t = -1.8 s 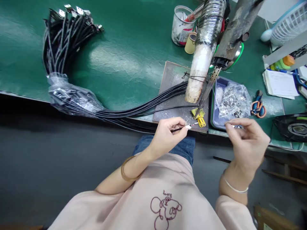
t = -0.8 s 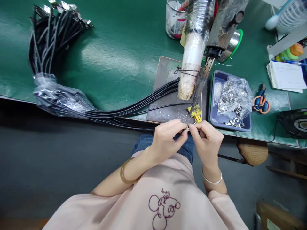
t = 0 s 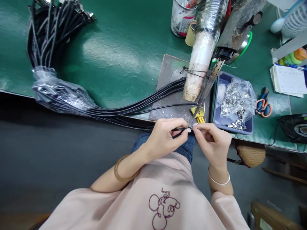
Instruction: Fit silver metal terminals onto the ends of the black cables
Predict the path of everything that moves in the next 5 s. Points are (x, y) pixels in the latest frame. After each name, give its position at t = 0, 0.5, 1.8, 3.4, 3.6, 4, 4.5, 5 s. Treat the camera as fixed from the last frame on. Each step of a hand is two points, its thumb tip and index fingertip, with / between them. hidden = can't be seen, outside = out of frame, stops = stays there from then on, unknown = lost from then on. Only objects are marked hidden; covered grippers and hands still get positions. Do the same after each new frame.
black cable: (178, 129) (177, 129) (178, 126) (182, 130) (176, 143) hidden hidden hidden
black cable: (173, 105) (173, 105) (173, 105) (173, 105) (173, 105) (177, 106) (176, 141) (165, 116)
silver metal terminal: (192, 127) (194, 126) (193, 120) (191, 128) (185, 143) hidden hidden hidden
left hand: (186, 131)/(186, 135) (186, 131)/(187, 129) (185, 123)/(189, 125) (185, 132)/(188, 130) (180, 146)/(184, 145) (173, 112)/(176, 113) (185, 149)/(185, 153) (173, 120)/(175, 115)
right hand: (195, 130)/(194, 130) (207, 129)/(207, 124) (197, 125)/(198, 129) unknown

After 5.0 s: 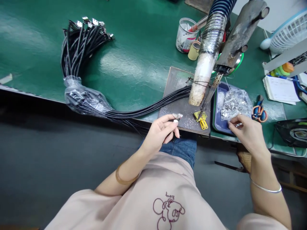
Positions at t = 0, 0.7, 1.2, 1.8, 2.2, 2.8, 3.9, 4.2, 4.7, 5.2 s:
black cable: (170, 120) (185, 129) (186, 133) (180, 129) (182, 127) (184, 124) stops
silver metal terminal: (229, 122) (197, 126) (198, 128) (201, 127) (197, 125) (197, 123) stops
left hand: (179, 122)/(180, 119) (197, 130)/(194, 132) (195, 131)/(196, 133) (193, 129)/(191, 131) (195, 127)/(191, 132) (197, 124)/(192, 128) (195, 124)/(191, 127) stops
right hand: (231, 125)/(233, 125) (200, 128)/(199, 128) (200, 130)/(199, 130) (205, 134)/(207, 133) (201, 130)/(203, 130) (200, 129)/(202, 130) (200, 128)/(202, 131) (199, 127)/(200, 128) (199, 129)/(200, 131) (199, 126)/(200, 128)

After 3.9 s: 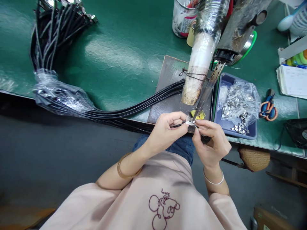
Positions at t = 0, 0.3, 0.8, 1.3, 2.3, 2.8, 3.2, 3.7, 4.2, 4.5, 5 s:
black cable: (177, 125) (177, 125) (176, 126) (177, 125) (178, 128) (172, 132) (175, 139) (181, 155) (177, 131) (179, 136) (182, 136)
silver metal terminal: (192, 123) (192, 123) (191, 122) (192, 123) (192, 125) (189, 128) (193, 133) (199, 161) (195, 130) stops
silver metal terminal: hidden hidden hidden hidden hidden hidden hidden (224, 124) (240, 119) (207, 135) (198, 130)
left hand: (190, 125)/(186, 129) (190, 125)/(186, 129) (189, 126)/(185, 130) (188, 126)/(187, 129) (189, 128)/(186, 133) (185, 131)/(186, 138) (185, 138)/(187, 144) (193, 159)/(190, 164) (192, 134)/(188, 137) (189, 134)/(187, 136) (187, 137)/(187, 140)
right hand: (196, 130)/(197, 133) (196, 128)/(196, 130) (195, 130)/(195, 134) (196, 127)/(196, 130) (196, 129)/(197, 130) (200, 133)/(201, 132) (205, 134)/(203, 138) (224, 125)/(228, 127) (245, 122)/(246, 123) (209, 133)/(210, 134) (199, 131)/(196, 136)

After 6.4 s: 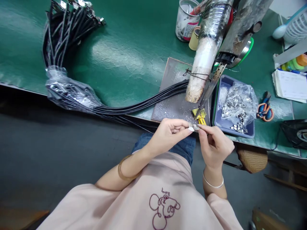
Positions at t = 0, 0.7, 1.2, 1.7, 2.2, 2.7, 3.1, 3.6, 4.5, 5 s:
black cable: (179, 129) (179, 124) (179, 125) (172, 137) hidden hidden hidden hidden hidden hidden
black cable: hidden hidden hidden hidden (169, 97) (182, 134) (179, 125) (179, 130) (179, 131) (178, 126)
silver metal terminal: hidden hidden hidden hidden hidden (240, 125) (210, 135) (195, 125) (195, 128) (195, 122)
left hand: (194, 131)/(194, 134) (190, 124)/(189, 128) (189, 125)/(188, 129) (189, 141)/(189, 142) (166, 99)/(170, 98) (181, 136)/(183, 138) (193, 129)/(193, 130) (194, 129)/(192, 132) (193, 132)/(190, 135) (191, 126)/(187, 130)
right hand: (203, 131)/(201, 129) (198, 127)/(199, 129) (196, 129)/(198, 133) (254, 145)/(252, 149) (231, 127)/(239, 127) (237, 126)/(244, 127) (219, 136)/(225, 142) (197, 128)/(196, 127) (201, 134)/(200, 134) (202, 130)/(203, 131)

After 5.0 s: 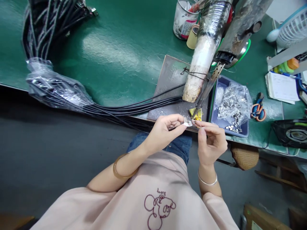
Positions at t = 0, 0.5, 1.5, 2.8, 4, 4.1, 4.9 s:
left hand: (188, 126)/(184, 130) (188, 124)/(185, 127) (189, 122)/(186, 125) (189, 122)/(188, 126) (191, 123)/(186, 125) stops
right hand: (198, 130)/(200, 131) (193, 128)/(194, 128) (194, 125)/(195, 126) (193, 127)/(194, 129) (194, 129)/(195, 130) stops

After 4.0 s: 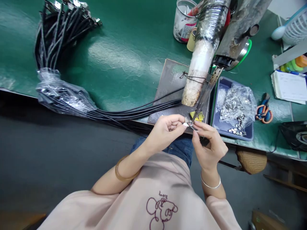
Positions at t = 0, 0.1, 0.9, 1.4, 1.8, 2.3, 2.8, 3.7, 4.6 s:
black cable: (175, 127) (175, 126) (175, 126) (175, 129) (179, 133) (176, 132) (173, 131) (175, 132) (179, 147)
silver metal terminal: (191, 123) (191, 123) (192, 123) (192, 126) (193, 128) (194, 130) (191, 126) (194, 127) (197, 158)
left hand: (191, 127)/(186, 129) (191, 127)/(186, 128) (190, 126)/(187, 128) (188, 129)/(186, 133) (189, 133)/(191, 136) (189, 135)/(190, 136) (187, 131)/(188, 133) (187, 131)/(186, 137) (191, 157)/(191, 158)
right hand: (195, 132)/(196, 134) (195, 133)/(196, 134) (196, 133)/(196, 136) (196, 133)/(197, 134) (197, 132)/(197, 133) (198, 135)/(199, 137) (196, 134)/(195, 136) (204, 136)/(207, 134) (218, 116)/(219, 117)

